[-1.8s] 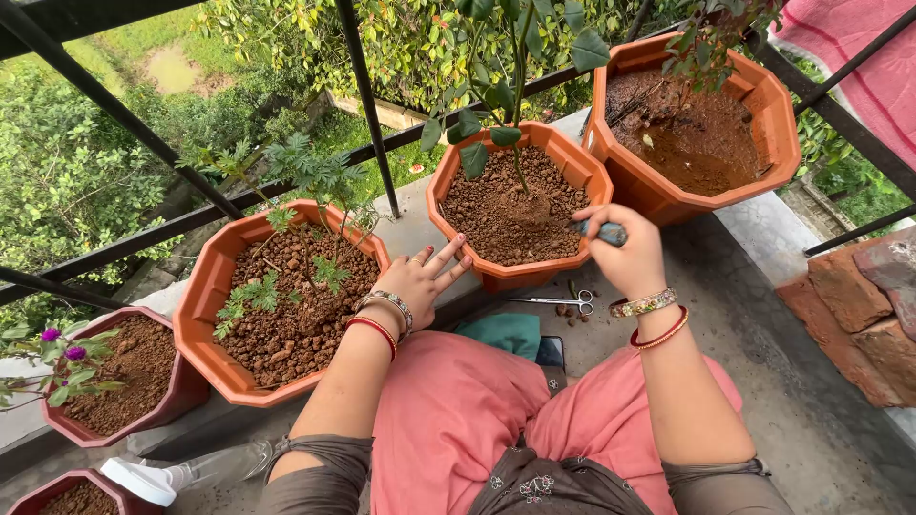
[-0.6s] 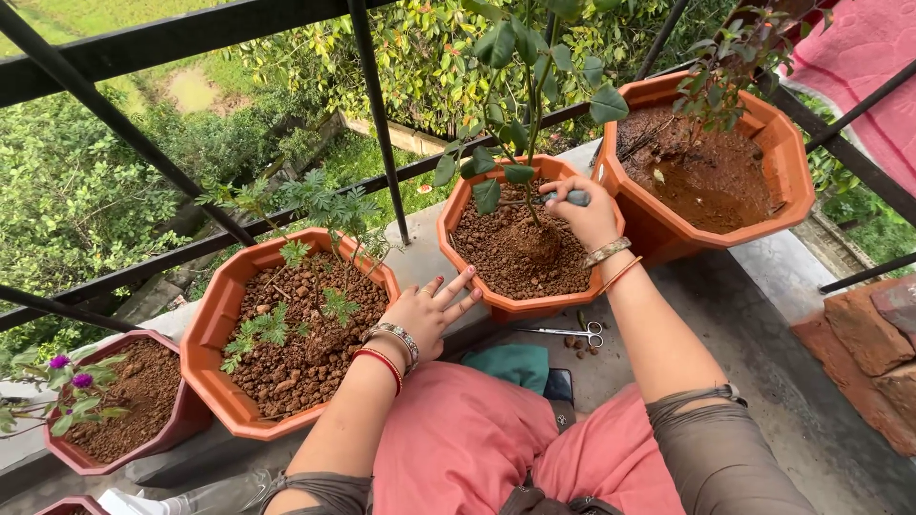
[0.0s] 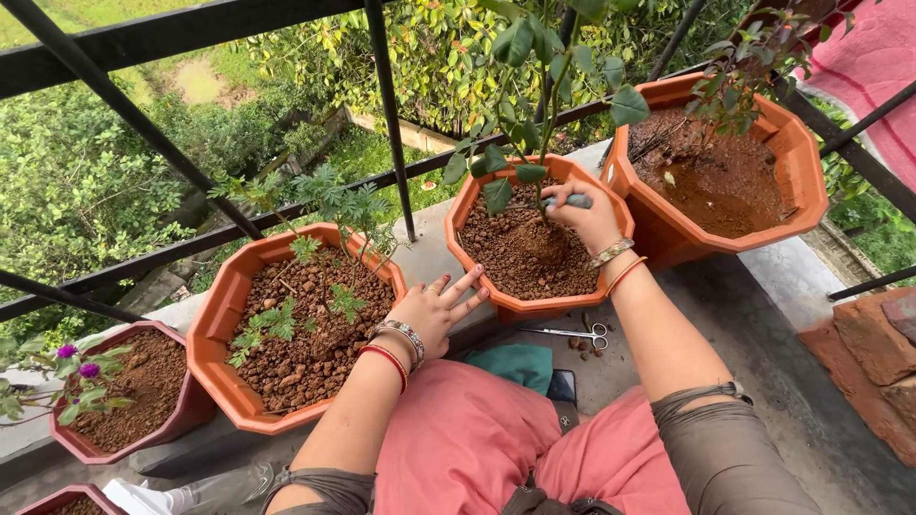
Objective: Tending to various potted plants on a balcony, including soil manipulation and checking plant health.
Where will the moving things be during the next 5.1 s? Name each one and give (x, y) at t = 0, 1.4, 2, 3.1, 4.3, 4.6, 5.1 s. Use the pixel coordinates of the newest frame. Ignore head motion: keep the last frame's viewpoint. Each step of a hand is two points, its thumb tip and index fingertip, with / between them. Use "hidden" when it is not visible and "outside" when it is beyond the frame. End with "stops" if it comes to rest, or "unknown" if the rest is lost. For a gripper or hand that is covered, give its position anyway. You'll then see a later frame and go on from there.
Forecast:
screwdriver with teal handle: (554, 202) (600, 212) (585, 282) (532, 273) (594, 257) (534, 263) (607, 247)
right hand: (551, 210)/(560, 205) (598, 212)/(600, 212) (584, 291)/(584, 288) (533, 286)/(539, 284) (600, 273)/(602, 269) (534, 277)/(547, 272) (606, 262)/(616, 255)

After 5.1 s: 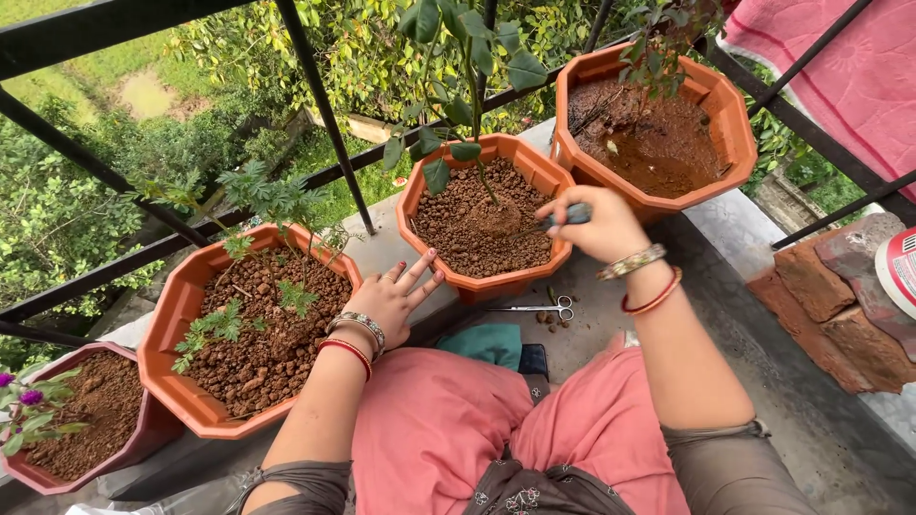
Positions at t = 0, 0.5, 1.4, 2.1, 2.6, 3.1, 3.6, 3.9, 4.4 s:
screwdriver with teal handle: (555, 217) (572, 199) (547, 187) (525, 188) (492, 260) (462, 241) (458, 247) (463, 239) (466, 237)
right hand: (556, 233)/(564, 224) (572, 207)/(580, 201) (542, 197)/(548, 193) (521, 194)/(529, 194) (503, 267)/(510, 265) (463, 244)/(458, 241) (461, 244)/(458, 242) (467, 239)/(462, 237) (472, 239)/(465, 238)

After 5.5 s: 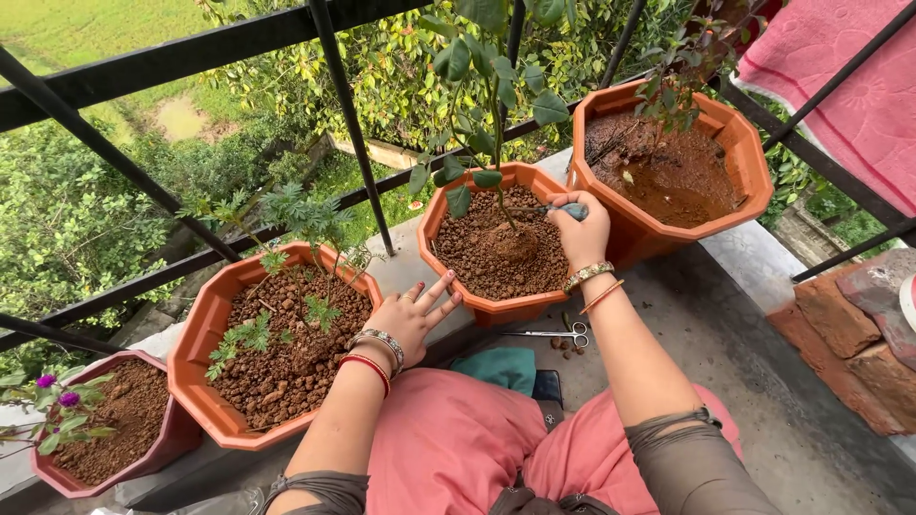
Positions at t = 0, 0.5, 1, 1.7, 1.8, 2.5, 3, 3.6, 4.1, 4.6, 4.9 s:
screwdriver with teal handle: (552, 209) (527, 213) (570, 238) (490, 270) (494, 275) (601, 317) (576, 310) (557, 306) (546, 304) (523, 286) (525, 297)
right hand: (549, 214)/(554, 206) (535, 216)/(537, 210) (566, 239)/(567, 233) (485, 276)/(485, 270) (491, 281)/(490, 274) (599, 350)/(596, 341) (592, 355)/(579, 325) (568, 338)/(562, 303) (564, 321)/(549, 295) (535, 300)/(529, 294) (535, 302)/(535, 299)

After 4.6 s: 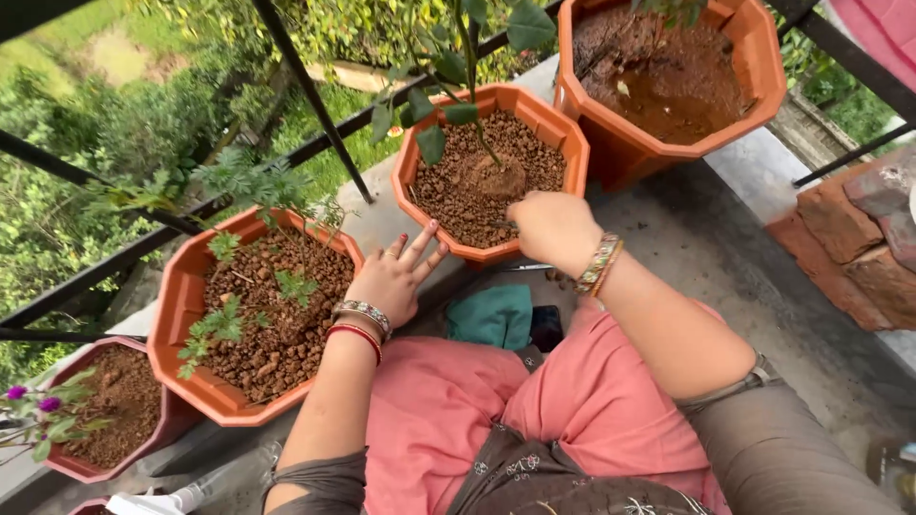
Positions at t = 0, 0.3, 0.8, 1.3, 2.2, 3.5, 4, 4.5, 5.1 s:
screwdriver with teal handle: (511, 219) (514, 230) (491, 221) (480, 209) (517, 244) (483, 287) (492, 273) (490, 281) (492, 283)
orange pot with feathery-leaved marigold plant: (256, 316) (256, 316) (256, 316) (256, 316) (256, 316) (293, 316) (301, 297) (320, 311) (331, 293)
left hand: (409, 294)/(444, 242) (408, 297)/(442, 249) (407, 297)/(442, 247) (408, 295)/(444, 244) (406, 304)/(444, 248) (366, 329)/(354, 336) (403, 268)/(386, 275) (416, 331)/(396, 330) (417, 293)/(413, 293)
right hand: (524, 232)/(518, 226) (525, 235)/(525, 231) (502, 236)/(502, 236) (491, 221)/(486, 212) (527, 263)/(521, 245) (505, 297)/(494, 275) (511, 281)/(503, 264) (508, 292)/(500, 275) (508, 292)/(500, 273)

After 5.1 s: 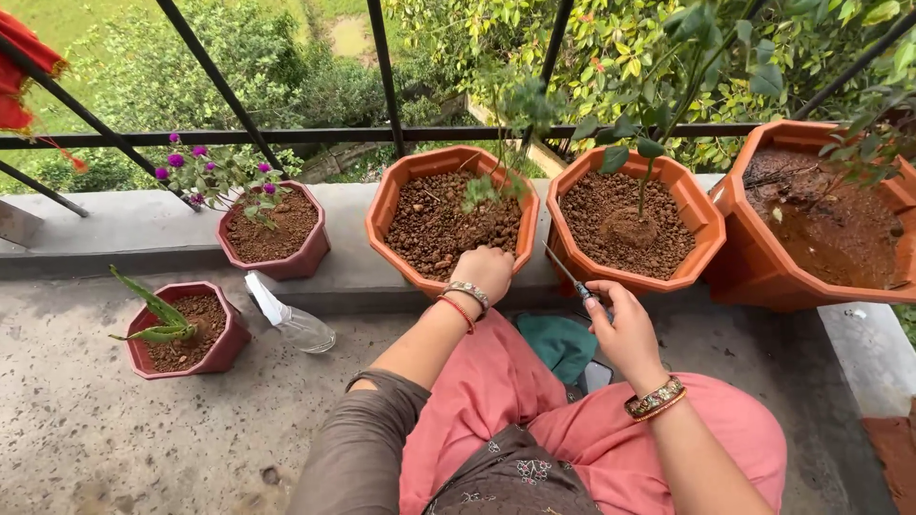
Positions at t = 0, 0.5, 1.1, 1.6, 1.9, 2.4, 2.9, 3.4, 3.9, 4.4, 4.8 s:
screwdriver with teal handle: (580, 288) (591, 321) (585, 342) (521, 403) (632, 343) (607, 352) (498, 256) (465, 252) (498, 239) (501, 241) (487, 260)
orange pot with feathery-leaved marigold plant: (452, 225) (444, 227) (444, 227) (444, 227) (444, 227) (448, 224) (471, 216) stops
left hand: (506, 269)/(502, 268) (520, 364)/(521, 303) (444, 325)/(447, 322) (373, 283)/(375, 268) (409, 295)/(406, 285) (390, 227)/(357, 215) (393, 196)/(386, 187) (391, 195)/(387, 186) stops
right hand: (589, 300)/(590, 284) (591, 337)/(602, 315) (580, 360)/(598, 349) (519, 420)/(516, 399) (625, 357)/(641, 349) (602, 370)/(619, 353) (512, 274)/(501, 249) (471, 263)/(461, 248) (504, 249)/(495, 229) (513, 249)/(497, 242) (492, 272)/(485, 262)

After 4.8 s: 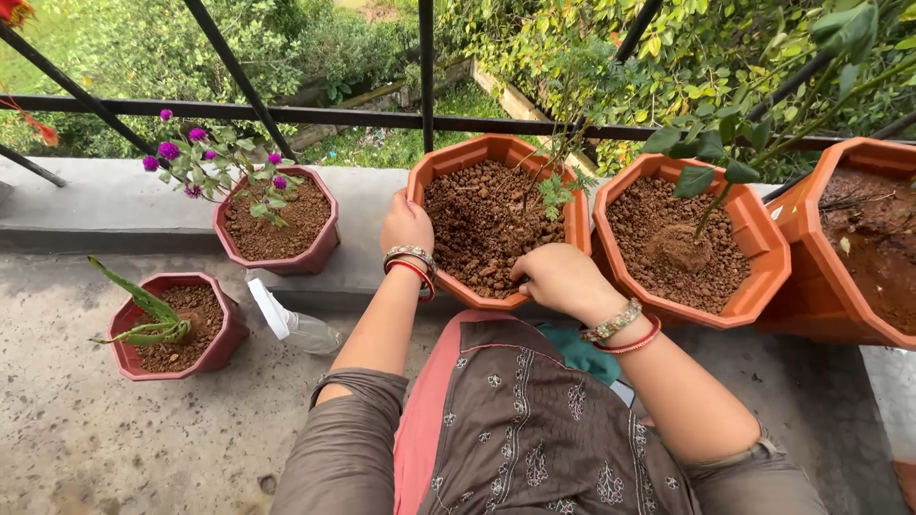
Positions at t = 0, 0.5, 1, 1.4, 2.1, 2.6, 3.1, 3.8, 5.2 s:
screwdriver with teal handle: (521, 280) (528, 283) (582, 260) (554, 272) (509, 281) (485, 264) (539, 278) (487, 265) (526, 266)
right hand: (526, 295)/(518, 282) (527, 299)/(526, 276) (591, 274)/(579, 256) (558, 286)/(549, 273) (516, 293)/(505, 277) (487, 286)/(484, 272) (547, 287)/(529, 273) (489, 286)/(487, 267) (532, 274)/(528, 259)

